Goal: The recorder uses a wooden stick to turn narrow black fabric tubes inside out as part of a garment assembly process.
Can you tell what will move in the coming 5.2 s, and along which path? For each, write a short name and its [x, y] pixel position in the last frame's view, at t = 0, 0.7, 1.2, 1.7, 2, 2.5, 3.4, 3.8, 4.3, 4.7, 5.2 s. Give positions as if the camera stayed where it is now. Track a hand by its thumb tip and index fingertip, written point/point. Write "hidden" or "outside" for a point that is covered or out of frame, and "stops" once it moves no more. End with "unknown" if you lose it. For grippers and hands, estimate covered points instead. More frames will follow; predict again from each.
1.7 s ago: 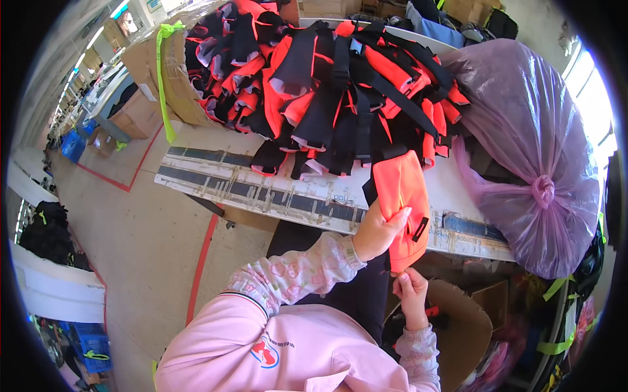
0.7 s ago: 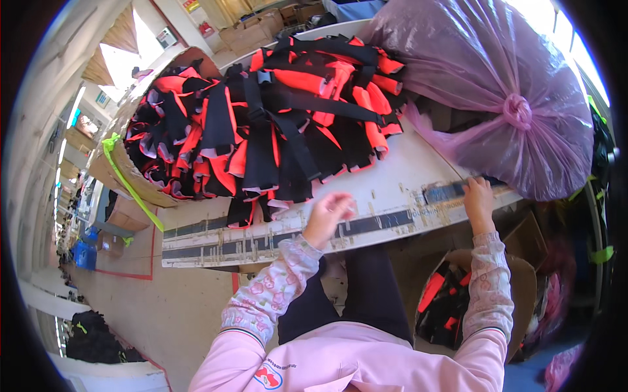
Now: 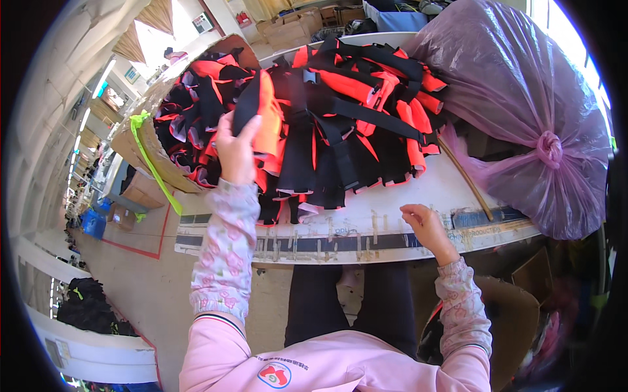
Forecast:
orange and black fabric pouch: [259, 113] [400, 240] [395, 235] [393, 235] [395, 236] [397, 236] [402, 236] [405, 236] [409, 238] [413, 241] [405, 239]
wooden stick: [466, 177] [466, 177] [466, 177] [466, 177] [466, 177] [466, 177] [461, 174] [459, 223] [420, 316] [412, 291] [402, 292]
left hand: [263, 121]/[251, 113] [389, 285]/[387, 267] [380, 268]/[387, 262] [385, 264]/[395, 262] [390, 264]/[398, 261] [394, 267]/[401, 262] [396, 267]/[408, 266] [403, 264]/[413, 267] [406, 269]/[415, 268] [416, 279]/[419, 272] [415, 275]/[420, 271]
right hand: [407, 217]/[405, 210] [402, 235]/[417, 216] [409, 276]/[405, 242] [404, 276]/[405, 245] [405, 276]/[406, 245] [394, 240]/[410, 209] [475, 204]/[482, 194] [477, 270]/[478, 267] [437, 356]/[426, 359] [422, 299]/[413, 310] [418, 298]/[408, 312]

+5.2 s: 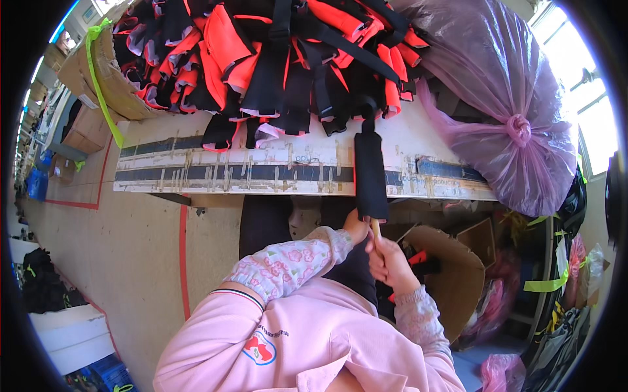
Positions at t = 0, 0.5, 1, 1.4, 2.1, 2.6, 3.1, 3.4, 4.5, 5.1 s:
orange and black fabric pouch: [370, 176] [365, 175] [367, 173] [368, 172] [353, 160] [355, 169] [353, 163] [354, 169] [382, 167] [369, 171]
wooden stick: [376, 227] [380, 226] [379, 237] [375, 216] [425, 165] [433, 150] stops
gray foam pad: hidden hidden hidden hidden hidden hidden [415, 160] [409, 163] [376, 210] hidden
left hand: [376, 215]/[381, 212] [370, 208]/[378, 217] [368, 207]/[373, 215] [367, 207]/[372, 208] [356, 196]/[363, 204] [351, 205]/[358, 212] [354, 198]/[360, 206] [351, 207]/[358, 214] [386, 209]/[391, 206] [368, 215]/[373, 208]
right hand: [384, 238]/[375, 252] [385, 229]/[378, 246] [379, 264]/[369, 276] [374, 222]/[365, 234] [441, 209]/[446, 210] [445, 110]/[445, 112] [417, 187]/[417, 180] [414, 155]/[426, 128] [392, 221]/[390, 204] [364, 222]/[367, 224]

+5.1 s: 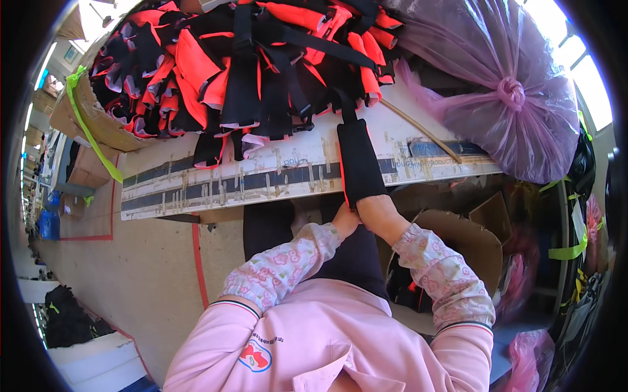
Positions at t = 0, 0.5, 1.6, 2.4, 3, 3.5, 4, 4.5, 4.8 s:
orange and black fabric pouch: [360, 163] [357, 156] [352, 153] [344, 150] [344, 161] [380, 170] [371, 192] [486, 284] [444, 288]
left hand: [366, 207]/[371, 200] [363, 197]/[368, 201] [353, 190]/[358, 191] [349, 193]/[352, 194] [352, 199]/[354, 201] [353, 183]/[371, 191] [362, 165]/[369, 161] [310, 144]/[312, 141] [240, 49]/[226, 54]
right hand: [362, 215]/[366, 217] [364, 220]/[365, 224] [358, 196]/[347, 175] [339, 183]/[349, 153] [338, 163]/[348, 134] [406, 204]/[408, 191] [389, 232]/[393, 220] [509, 287]/[508, 281] [484, 267]/[485, 258]

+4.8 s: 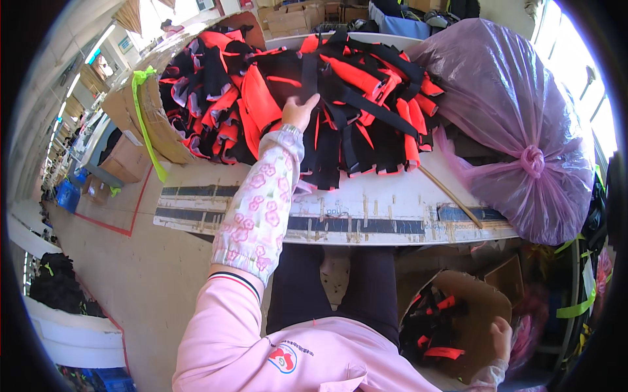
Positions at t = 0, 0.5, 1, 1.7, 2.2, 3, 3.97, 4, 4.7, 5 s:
orange and black fabric pouch: hidden [365, 187] [349, 178] [381, 179] [407, 185] [386, 225] [378, 228] [378, 228] [380, 230] [383, 229]
orange and black fabric pouch: [297, 132] [377, 175] [375, 170] [249, 67] [248, 84] stops
left hand: [317, 98]/[303, 99] [397, 234]/[395, 219] [347, 184]/[361, 172] [256, 45]/[235, 33] [374, 208]/[386, 176] [387, 265]/[385, 247] [373, 253]/[379, 251] [372, 253]/[379, 250] [376, 250]/[384, 249] [378, 250]/[384, 250]
right hand: [493, 332]/[496, 323] [413, 213]/[407, 208] [418, 190]/[418, 190] [458, 183]/[460, 175] [475, 152]/[470, 145] [402, 253]/[398, 233] [393, 258]/[391, 233] [393, 258]/[392, 232] [384, 235]/[396, 204] [368, 217]/[382, 192]

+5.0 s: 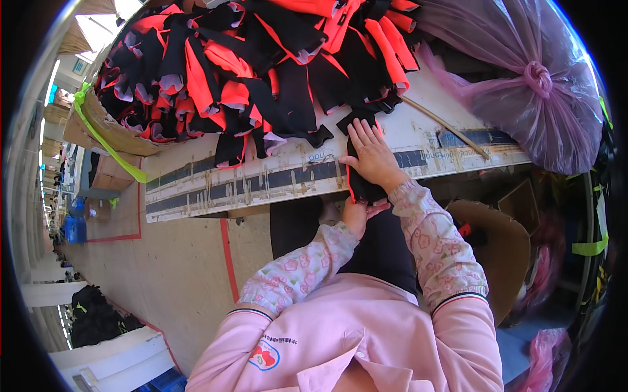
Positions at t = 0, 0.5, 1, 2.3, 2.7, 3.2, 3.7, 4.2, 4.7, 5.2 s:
orange and black fabric pouch: [365, 167] [367, 163] [373, 158] [371, 162] [376, 159] [372, 158] [363, 154] [358, 162] [364, 160] [370, 148]
wooden stick: [446, 125] [430, 114] [424, 229] [397, 237] [385, 204] [390, 205] [466, 179] [446, 126] stops
gray foam pad: hidden hidden hidden hidden hidden hidden hidden hidden [467, 78] [420, 237]
left hand: [365, 191]/[373, 189] [369, 189]/[381, 190] [377, 190]/[388, 191] [379, 191]/[390, 200] [381, 193]/[386, 194] [377, 192]/[386, 200] [370, 188]/[382, 196] [367, 197]/[378, 204] [373, 193]/[383, 201] [383, 180]/[398, 183]
right hand: [343, 158]/[353, 125] [465, 144]/[463, 135] [458, 274]/[452, 269] [408, 265]/[400, 278] [389, 206]/[381, 218] [398, 209]/[390, 221] [492, 228]/[485, 233] [453, 75]/[453, 71] [473, 95]/[477, 90] [462, 283]/[446, 271]

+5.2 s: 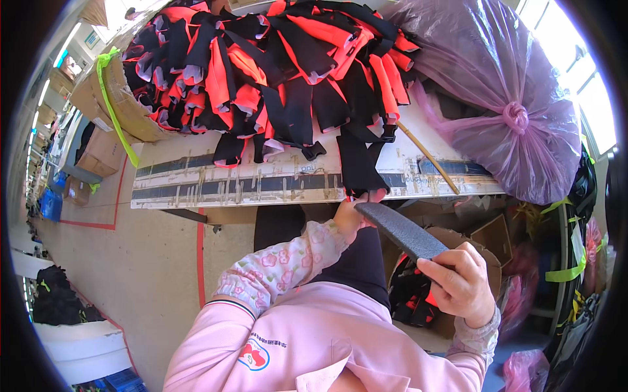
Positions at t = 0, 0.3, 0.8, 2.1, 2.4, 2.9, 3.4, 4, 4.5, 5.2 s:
orange and black fabric pouch: [361, 167] [362, 165] [362, 171] [352, 169] [353, 169] [360, 177] [358, 173] [350, 173] [353, 166] [348, 178]
gray foam pad: [404, 233] [390, 217] [369, 212] hidden hidden hidden hidden hidden hidden hidden
left hand: [369, 196]/[382, 200] [372, 198]/[381, 196] [365, 201]/[373, 197] [362, 211]/[367, 219] [361, 206]/[368, 211] [349, 211]/[353, 202] [346, 208]/[351, 201] [356, 202]/[358, 203] [340, 198]/[350, 202] [350, 215]/[350, 217]
right hand: [440, 277]/[427, 260] [400, 260]/[387, 240] [384, 222]/[379, 201] [352, 222]/[356, 224] [350, 220]/[355, 224] [343, 221]/[344, 219] [341, 211]/[342, 211] [360, 209]/[354, 189] [343, 222]/[351, 193] [337, 143]/[357, 126]

